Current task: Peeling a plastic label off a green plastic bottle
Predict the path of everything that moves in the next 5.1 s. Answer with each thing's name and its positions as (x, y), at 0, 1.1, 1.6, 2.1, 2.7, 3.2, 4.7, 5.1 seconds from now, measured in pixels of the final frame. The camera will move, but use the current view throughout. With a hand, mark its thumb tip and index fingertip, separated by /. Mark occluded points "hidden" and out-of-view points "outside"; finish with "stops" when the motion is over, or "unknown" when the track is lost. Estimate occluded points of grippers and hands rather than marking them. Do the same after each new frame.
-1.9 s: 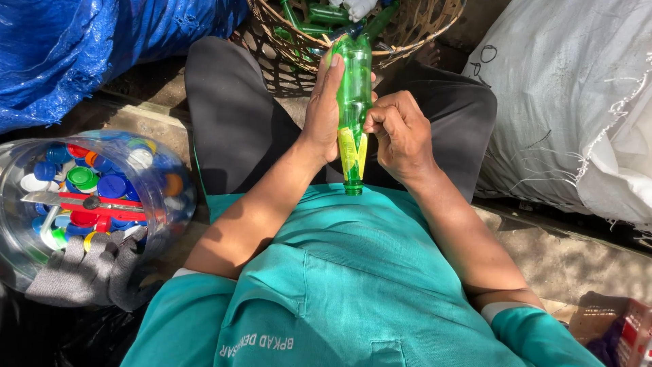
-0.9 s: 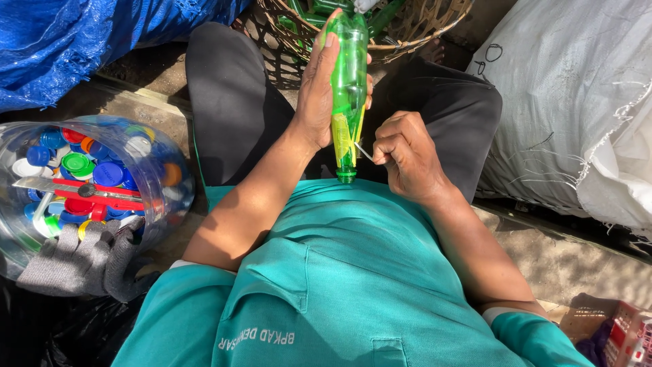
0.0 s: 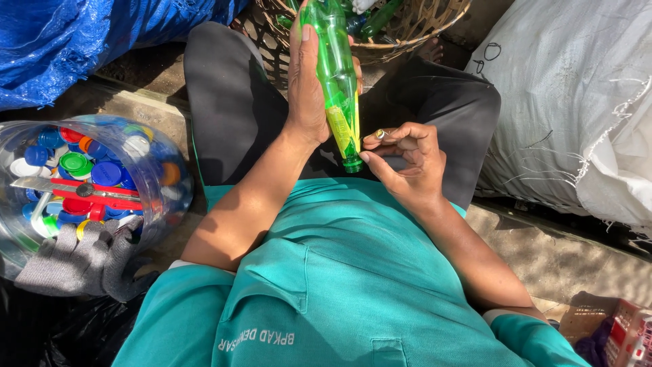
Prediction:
green plastic bottle: (336, 77) (347, 80) (347, 85) (351, 84) (359, 89) (363, 90) (364, 81) (361, 83)
yellow plastic label: (342, 128) (350, 133) (351, 134) (354, 134) (358, 139) (361, 141) (373, 137) (370, 140)
small curled label strip: (380, 135) (395, 124) (397, 122) (390, 122) (406, 111) (407, 112) (403, 106) (415, 83)
left hand: (308, 34)/outside (323, 40)/(326, 6) (325, 41)/(329, 9) (327, 41)/(329, 8) (340, 45)/(346, 11) (344, 48)/(351, 13) (343, 49)/(335, 9) (335, 50)/(333, 7)
right hand: (365, 157)/(396, 136) (383, 138)/(414, 128) (374, 153)/(414, 127) (377, 139)/(409, 123) (390, 131)/(425, 114) (398, 127)/(427, 114) (393, 120)/(419, 107) (401, 121)/(427, 91)

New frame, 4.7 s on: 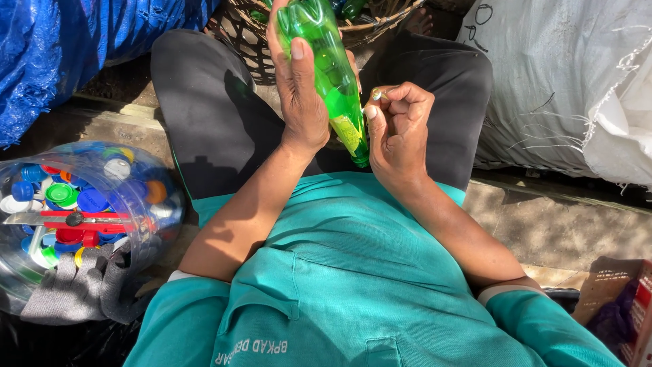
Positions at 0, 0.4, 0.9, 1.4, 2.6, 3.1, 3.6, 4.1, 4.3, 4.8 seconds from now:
green plastic bottle: (330, 75) (326, 78) (333, 76) (335, 77) (346, 94) (347, 82) (347, 79) (340, 88) (338, 87) (333, 87)
yellow plastic label: (348, 131) (345, 136) (350, 134) (370, 125) (390, 106) (396, 97) (396, 101) (395, 106) (396, 108) (387, 108)
small curled label strip: (377, 95) (384, 69) (374, 71) (395, 107) (416, 91) (419, 83) (426, 84) (430, 85) (424, 83) (386, 81)
left hand: (300, 46)/(287, 4) (290, 49)/(282, 2) (304, 51)/(294, 3) (358, 82)/(318, 13) (370, 114)/(354, 69) (360, 114)/(347, 46) (371, 106)/(358, 59) (361, 124)/(354, 69) (357, 123)/(352, 65) (361, 114)/(348, 67)
right hand: (369, 111)/(393, 94) (376, 111)/(397, 76) (367, 110)/(389, 80) (390, 107)/(409, 102) (392, 91)/(422, 91) (399, 84)/(432, 81) (403, 88)/(427, 86) (410, 92)/(427, 84) (409, 92)/(429, 84) (378, 110)/(406, 81)

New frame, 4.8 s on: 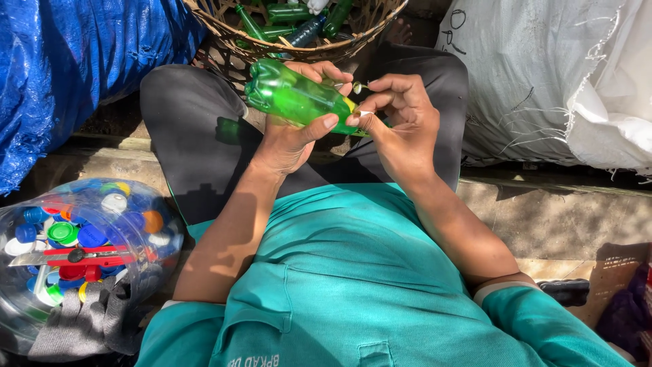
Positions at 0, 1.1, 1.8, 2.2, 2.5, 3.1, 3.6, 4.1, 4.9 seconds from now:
green plastic bottle: (304, 100) (306, 115) (310, 109) (311, 108) (313, 108) (315, 114) (327, 122) (345, 136) (354, 147)
yellow plastic label: (360, 114) (360, 130) (356, 139) (360, 136) (354, 143) (365, 124) (373, 87) (378, 90) (382, 86)
small curled label strip: (358, 88) (350, 74) (351, 73) (354, 85) (351, 75) (371, 97) hidden hidden hidden
left hand: (334, 122)/(315, 80) (331, 139)/(323, 96) (336, 133)/(326, 92) (342, 132)/(326, 95) (344, 130)/(330, 100) (346, 138)/(330, 101) (353, 139)/(338, 115) (366, 161)/(362, 141) (370, 174)/(387, 120)
right hand: (354, 116)/(376, 86) (344, 139)/(372, 77) (354, 120)/(373, 75) (354, 132)/(368, 85) (353, 123)/(364, 81) (362, 111)/(386, 92) (386, 90)/(409, 79) (374, 110)/(382, 106) (393, 95)/(391, 99)

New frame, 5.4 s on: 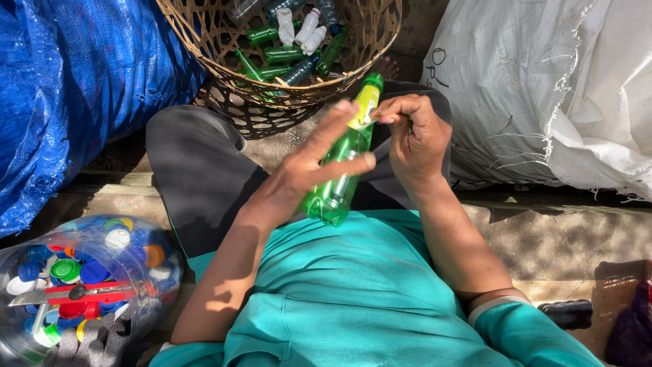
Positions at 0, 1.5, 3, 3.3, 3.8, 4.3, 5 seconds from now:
green plastic bottle: (343, 159) (328, 165) (328, 165) (327, 161) (315, 137) (319, 135) (320, 151)
yellow plastic label: (364, 107) (347, 140) (339, 141) (335, 138) (329, 130) stops
small curled label strip: hidden hidden hidden (361, 130) (352, 125) (343, 119) (334, 119)
left hand: (360, 188)/(374, 164) (350, 178)/(341, 139) (338, 176)/(327, 140) (337, 175)/(327, 140) (323, 152)/(300, 119) (323, 149)/(300, 111) (333, 152)/(319, 127)
right hand: (384, 106)/(387, 112) (357, 126)/(359, 131) (336, 137)/(340, 143) (339, 129)/(342, 134) (333, 150)/(345, 132) (347, 119)/(357, 120) (330, 142)/(339, 117)

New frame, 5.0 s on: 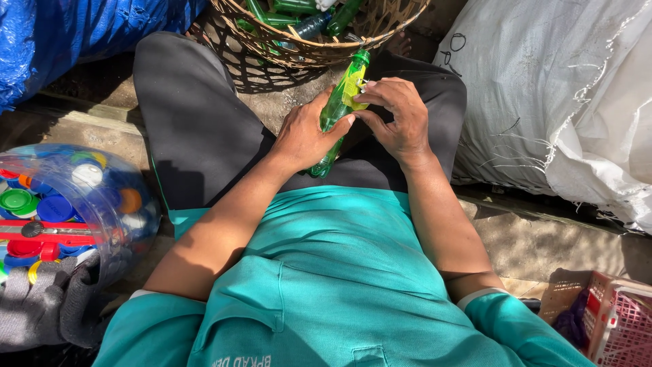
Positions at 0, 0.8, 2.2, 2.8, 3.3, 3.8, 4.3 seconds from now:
green plastic bottle: (335, 117) (334, 128) (325, 148) (327, 144) stops
yellow plastic label: (354, 93) (354, 99) (344, 121) stops
small curled label strip: (364, 84) (360, 71) (339, 100) (338, 63) stops
left hand: (350, 121)/(338, 91) (348, 127)/(340, 111) (349, 146)/(329, 148) (338, 150)/(323, 144) stops
right hand: (351, 109)/(371, 82) (358, 112)/(370, 74) (348, 126)/(350, 98) (348, 135)/(345, 72) (348, 130)/(355, 68) stops

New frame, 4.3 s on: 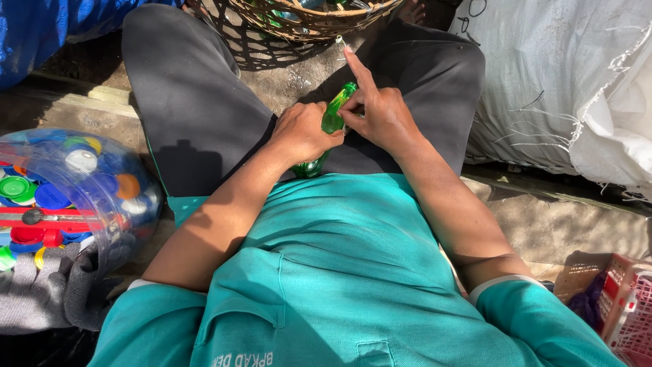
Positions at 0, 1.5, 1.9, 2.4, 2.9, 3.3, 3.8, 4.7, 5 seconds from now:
green plastic bottle: (326, 128) (327, 124) (326, 123) (325, 122) (326, 121) (328, 121) (328, 117) (333, 112) (334, 111)
yellow plastic label: (339, 103) (338, 99) (334, 100) (334, 98) (335, 96) (336, 94) (340, 90) (347, 92) (350, 91)
small curled label strip: (339, 40) (335, 41) (331, 38) (347, 38) (345, 32) (343, 34) (349, 39) (355, 52) (361, 49)
left hand: (337, 136)/(319, 133) (338, 131)/(320, 124) (337, 131)/(318, 123) (337, 128)/(321, 122) (340, 128)/(320, 123) (340, 127)/(320, 121) (338, 123)/(322, 117) (342, 124)/(324, 112) (343, 123)/(327, 110)
right hand: (345, 114)/(350, 50) (344, 113)/(347, 50) (343, 111)/(344, 48) (344, 107)/(362, 45) (339, 108)/(356, 39) (341, 105)/(355, 42) (339, 107)/(360, 46) (351, 88)/(369, 53) (358, 82)/(376, 50)

